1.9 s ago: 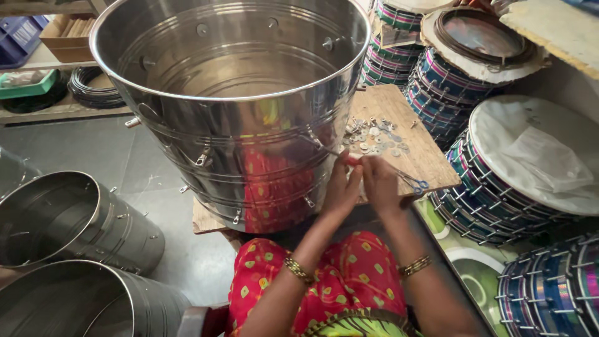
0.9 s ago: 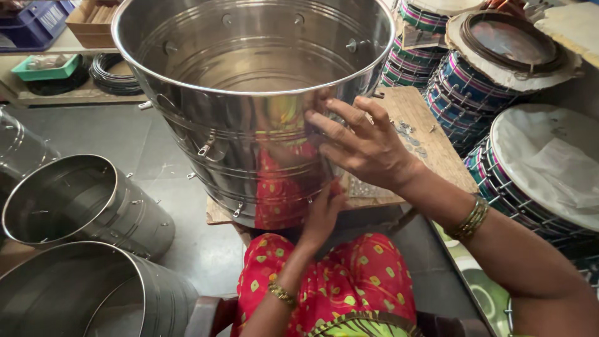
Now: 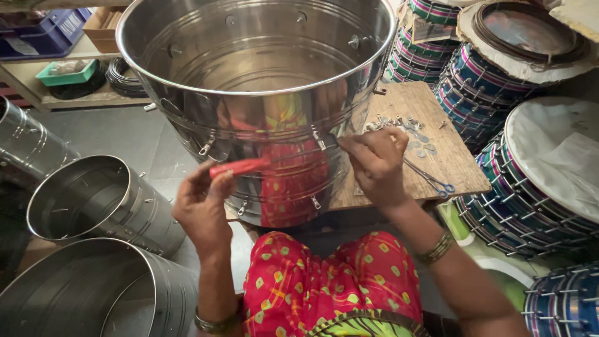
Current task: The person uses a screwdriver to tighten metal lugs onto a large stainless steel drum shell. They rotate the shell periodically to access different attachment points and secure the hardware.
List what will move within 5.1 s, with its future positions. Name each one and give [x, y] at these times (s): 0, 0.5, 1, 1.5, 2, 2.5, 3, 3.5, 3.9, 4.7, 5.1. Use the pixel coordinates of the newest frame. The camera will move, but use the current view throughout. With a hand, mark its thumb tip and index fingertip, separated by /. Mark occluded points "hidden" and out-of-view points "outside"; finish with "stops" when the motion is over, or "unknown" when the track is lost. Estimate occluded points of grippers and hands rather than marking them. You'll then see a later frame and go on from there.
large stainless steel drum shell: [260, 99] [260, 99] [260, 99] [260, 99] [260, 99] [260, 99] [259, 103] [271, 93] [253, 97] [257, 102] [255, 103]
red-handled screwdriver: [267, 163] [295, 120] [339, 95] [352, 88] [317, 67] [402, 165] [401, 167] [395, 165] [426, 146] [305, 105] [323, 121]
left hand: [225, 174]/[212, 163] [268, 95]/[249, 69] [361, 54]/[345, 34] [379, 50]/[362, 33] outside/[321, 1] [446, 142]/[421, 101] [187, 132]/[149, 85] [241, 126]/[195, 83] [281, 115]/[237, 98] [245, 113]/[206, 97] [244, 109]/[208, 87]
right hand: [346, 149]/[342, 140] [339, 159]/[338, 148] [325, 164]/[328, 159] [320, 162]/[322, 158] [340, 168]/[342, 155] [375, 170]/[389, 139] [399, 164]/[388, 161] [389, 161]/[398, 145] [431, 143]/[531, 112] [305, 113]/[342, 51] [337, 103]/[354, 73]

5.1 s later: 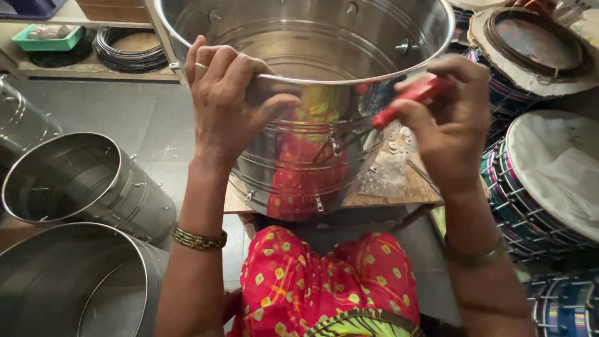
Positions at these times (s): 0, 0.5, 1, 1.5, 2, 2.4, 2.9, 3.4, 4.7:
red-handled screwdriver: [384, 118] [351, 173] [307, 183] [282, 156] [335, 120] [370, 131] [382, 149] [350, 161] [331, 163]
left hand: [301, 97]/[264, 70] [321, 206]/[319, 193] [294, 211]/[293, 200] [227, 163]/[217, 149] [334, 75]/[327, 38] [404, 86]/[417, 38] [431, 151]/[450, 128] [364, 161]/[350, 146] [319, 184]/[346, 173]
right hand: [402, 101]/[431, 70] [366, 184]/[364, 181] [332, 190]/[330, 179] [367, 172]/[355, 150] [337, 180]/[335, 159] [339, 185]/[338, 178] [472, 147]/[478, 132] [349, 170]/[337, 152] [344, 161]/[331, 154]

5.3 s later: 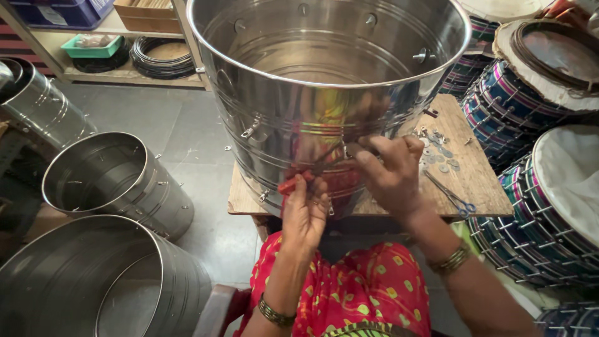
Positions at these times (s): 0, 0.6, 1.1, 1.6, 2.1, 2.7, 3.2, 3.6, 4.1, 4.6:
red-handled screwdriver: [319, 167] [298, 151] [337, 119] [377, 111] [397, 109] [349, 66] [405, 182] [362, 196] [391, 178] [476, 161]
left hand: [297, 179]/[308, 177] [287, 153]/[286, 151] [347, 121]/[325, 97] [392, 113]/[376, 79] [408, 115]/[403, 83] [371, 59]/[346, 19] [360, 120]/[343, 102] [246, 106]/[217, 50] [340, 119]/[290, 84] [351, 116]/[329, 80]
right hand: [353, 160]/[354, 150] [360, 164]/[362, 148] [346, 181]/[355, 158] [339, 188]/[339, 171] [341, 185]/[343, 166] [366, 183]/[373, 158] [391, 185]/[393, 176] [354, 201]/[357, 192] [383, 177]/[390, 169] [489, 160]/[501, 135]

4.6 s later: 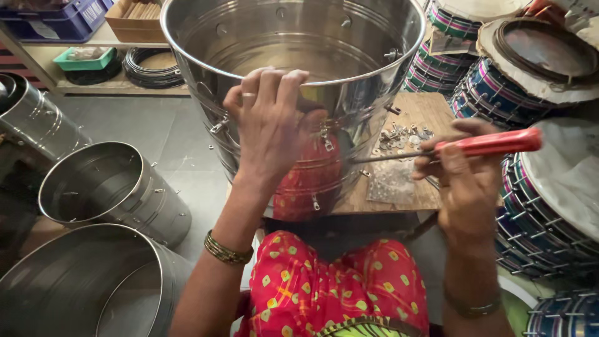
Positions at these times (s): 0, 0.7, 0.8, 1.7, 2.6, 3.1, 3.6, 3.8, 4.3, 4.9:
red-handled screwdriver: [440, 150] [397, 102] [367, 101] [334, 105] [333, 168] [296, 171] [316, 122] [364, 116] [337, 169] [286, 161]
left hand: [323, 113]/[299, 80] [329, 149]/[339, 148] [326, 149]/[337, 148] [318, 165]/[325, 165] [324, 193]/[326, 182] [263, 193]/[257, 178] [307, 129]/[297, 91] [335, 169]/[333, 143] [331, 203]/[329, 186] [251, 174]/[237, 162]
right hand: [450, 148]/[461, 125] [395, 101]/[536, 3] [370, 93]/outside [334, 83]/[345, 44] [347, 186]/[344, 180] [298, 203]/[299, 193] [311, 123]/[302, 89] [368, 99]/[391, 65] [352, 182]/[349, 178] [280, 184]/[274, 163]

